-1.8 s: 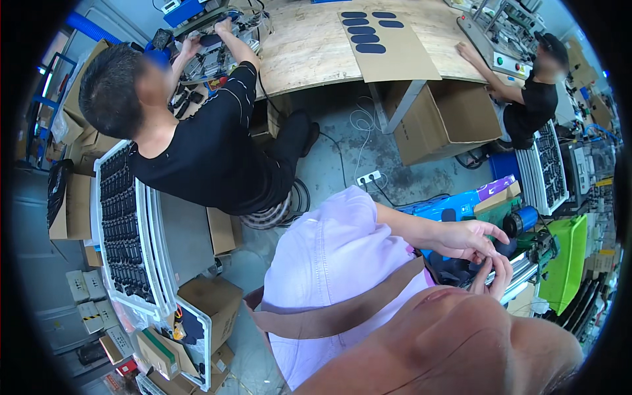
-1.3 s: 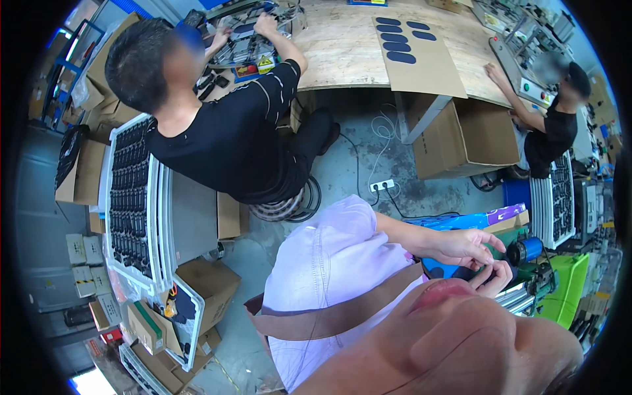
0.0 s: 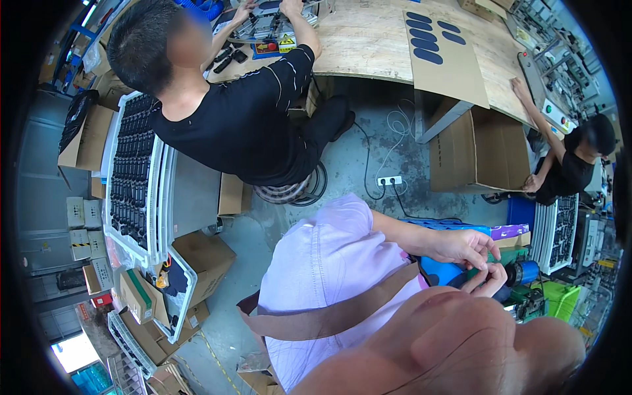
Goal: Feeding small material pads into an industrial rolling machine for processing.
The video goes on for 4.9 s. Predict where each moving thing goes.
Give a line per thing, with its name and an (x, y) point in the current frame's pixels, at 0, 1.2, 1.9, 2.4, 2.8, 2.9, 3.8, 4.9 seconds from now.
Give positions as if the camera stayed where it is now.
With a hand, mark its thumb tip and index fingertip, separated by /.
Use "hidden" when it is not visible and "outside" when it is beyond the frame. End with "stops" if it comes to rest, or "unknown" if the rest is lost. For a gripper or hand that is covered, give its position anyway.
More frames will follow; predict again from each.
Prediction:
dark blue oval pad: hidden hidden hidden hidden hidden hidden (431, 357) (476, 371)
left hand: (484, 266)/(496, 260) (487, 247)/(495, 254) (485, 255)/(492, 261) (540, 262)/(544, 282) (519, 343)/(537, 332) (511, 347)/(537, 327) (487, 348)/(500, 336) (488, 380)/(486, 374)
right hand: (484, 268)/(485, 266) (477, 266)/(483, 256) (473, 273)/(476, 265) (527, 293)/(534, 289) (503, 367)/(509, 363) (490, 376)/(497, 373) (424, 362)/(427, 362) (479, 372)/(488, 356)

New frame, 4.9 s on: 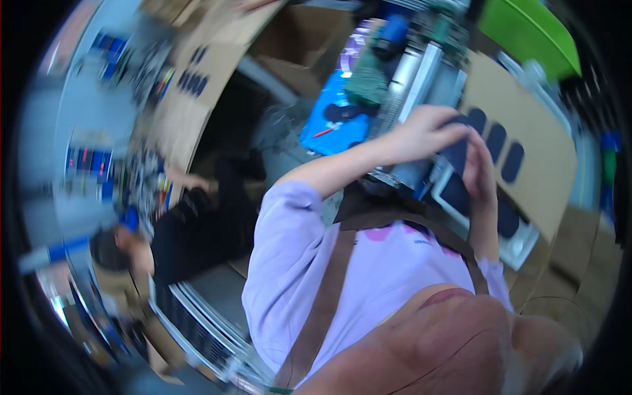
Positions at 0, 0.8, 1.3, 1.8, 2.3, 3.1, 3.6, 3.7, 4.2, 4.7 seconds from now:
dark blue oval pad: (454, 146) (457, 87) (445, 84) (436, 79) (417, 70) (492, 115) (543, 161) (541, 168) (534, 168) (531, 184)
dark blue oval pad: hidden hidden hidden hidden hidden hidden (504, 180) (504, 180) (504, 180) (458, 190)
left hand: (463, 132)/(459, 133) (400, 45)/(404, 43) (409, 64)/(416, 63) (412, 61)/(411, 62) (410, 63)/(406, 66) (471, 144)/(485, 137) (458, 154)/(472, 144) (452, 149)/(466, 137) (440, 157)/(455, 144) (420, 166)/(436, 141)
right hand: (471, 141)/(462, 119) (477, 88)/(473, 85) (460, 85)/(461, 81) (449, 78)/(450, 77) (460, 109)/(459, 104) (514, 113)/(493, 89) (559, 161)/(549, 151) (557, 167)/(548, 160) (547, 165)/(547, 163) (464, 198)/(467, 189)

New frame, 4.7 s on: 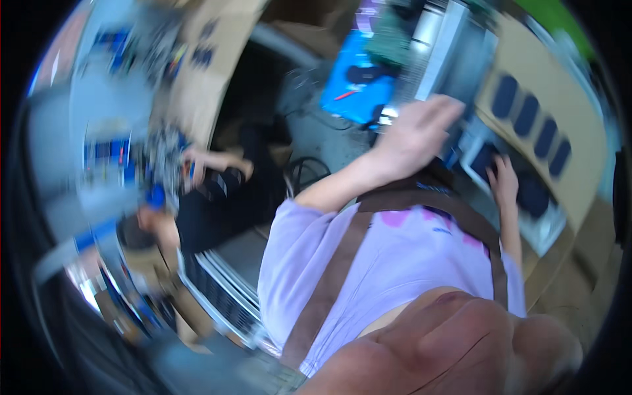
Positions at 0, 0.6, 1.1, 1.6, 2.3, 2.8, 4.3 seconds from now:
dark blue oval pad: (484, 161) (502, 201) (488, 92) (476, 57) (452, 39) (431, 39) (586, 160)
left hand: (441, 135)/(458, 108) (472, 162)/(472, 138) (473, 96)/(470, 105) (424, 28)/(428, 24) (421, 25)/(423, 27) (424, 30)/(421, 35) (467, 87)/(487, 85)
right hand: (491, 168)/(494, 158) (527, 180)/(528, 172) (493, 96)/(489, 82) (504, 66)/(500, 64) (480, 47)/(480, 47) (474, 48)/(473, 46) (594, 157)/(587, 144)

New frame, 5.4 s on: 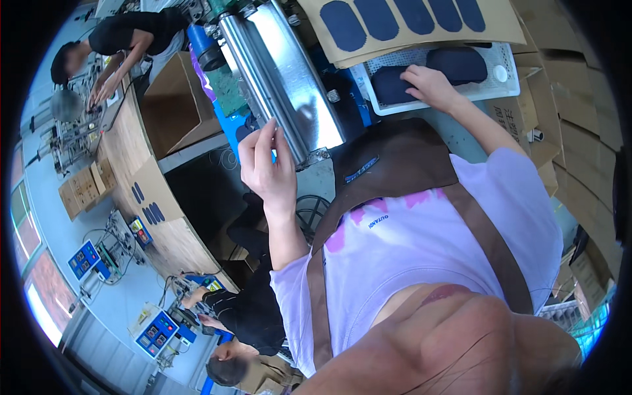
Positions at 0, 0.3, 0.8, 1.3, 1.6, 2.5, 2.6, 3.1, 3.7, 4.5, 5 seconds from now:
dark blue oval pad: (395, 85) (399, 85) (340, 83) (304, 42) (294, 44) (269, 61) (259, 64) (228, 81) outside (494, 1) hidden
left hand: (273, 138)/(266, 124) (284, 132)/(280, 122) (318, 91)/(325, 85) (217, 89)/(212, 76) (231, 93)/(233, 84) (237, 82)/(241, 81) (229, 87)/(234, 85) (212, 100)/(210, 98) (321, 98)/(328, 83) (263, 124)/(265, 114) (274, 131)/(279, 127)
right hand: (406, 85)/(404, 80) (413, 85)/(410, 81) (339, 77)/(332, 75) (311, 25)/(311, 27) (293, 30)/(296, 32) (269, 50)/(264, 47) (273, 54)/(264, 51) (275, 89)/(264, 89) outside outside (420, 76)/(417, 67)

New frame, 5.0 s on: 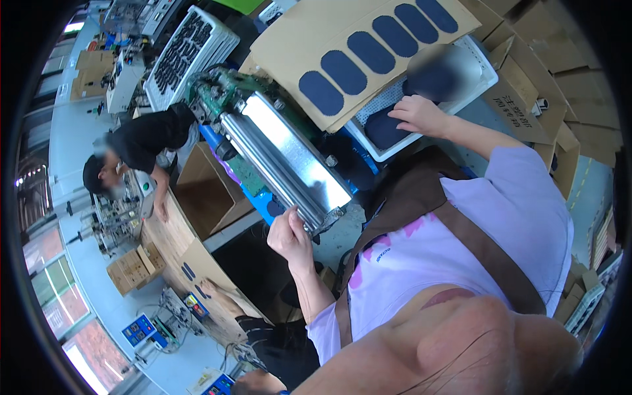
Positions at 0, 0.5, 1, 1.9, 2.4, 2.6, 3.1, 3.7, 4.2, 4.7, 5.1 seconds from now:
dark blue oval pad: (389, 126) (400, 189) (345, 212) (281, 149) (279, 164) (269, 169) (279, 179) (289, 161) (291, 56) (307, 59) (307, 59)
dark blue oval pad: hidden hidden hidden hidden hidden hidden hidden hidden (352, 167) (352, 167) (383, 194)
left hand: (291, 211)/(295, 206) (332, 231)/(325, 227) (341, 186)/(310, 162) (255, 179)/(250, 170) (264, 170)/(265, 164) (266, 173)/(268, 170) (271, 176)/(271, 174) (301, 187)/(294, 182) (321, 211)/(315, 199) (315, 230)/(307, 221) (332, 239)/(328, 238)
right hand: (407, 122)/(402, 115) (413, 155)/(410, 150) (373, 156)/(361, 143) (284, 128)/(288, 121) (281, 145)/(282, 140) (285, 151)/(282, 146) (311, 165)/(308, 162) (295, 134)/(280, 158) (287, 37)/(278, 45) (288, 39)/(287, 32) (415, 160)/(407, 156)

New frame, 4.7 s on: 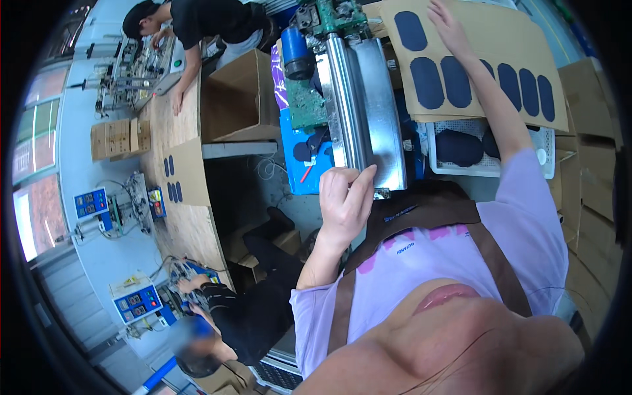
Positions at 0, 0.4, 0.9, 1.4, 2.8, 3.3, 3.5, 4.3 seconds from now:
dark blue oval pad: (459, 148) (443, 185) (455, 185) (471, 185) (371, 90) (353, 97) (348, 94) (322, 89)
left hand: (370, 184)/(374, 171) (388, 202)/(385, 199) (417, 210)/(413, 208) (460, 191)/(452, 180) (316, 107)/(319, 97) (324, 96)/(324, 95) (323, 97)/(326, 99) (323, 101)/(320, 102)
right hand: (427, 10)/(425, 4) (462, 177)/(458, 169) (474, 174)/(474, 170) (491, 155)/(489, 149) (386, 75)/(385, 71) (363, 82)/(362, 77) (362, 83)/(359, 79) (367, 103)/(351, 99)

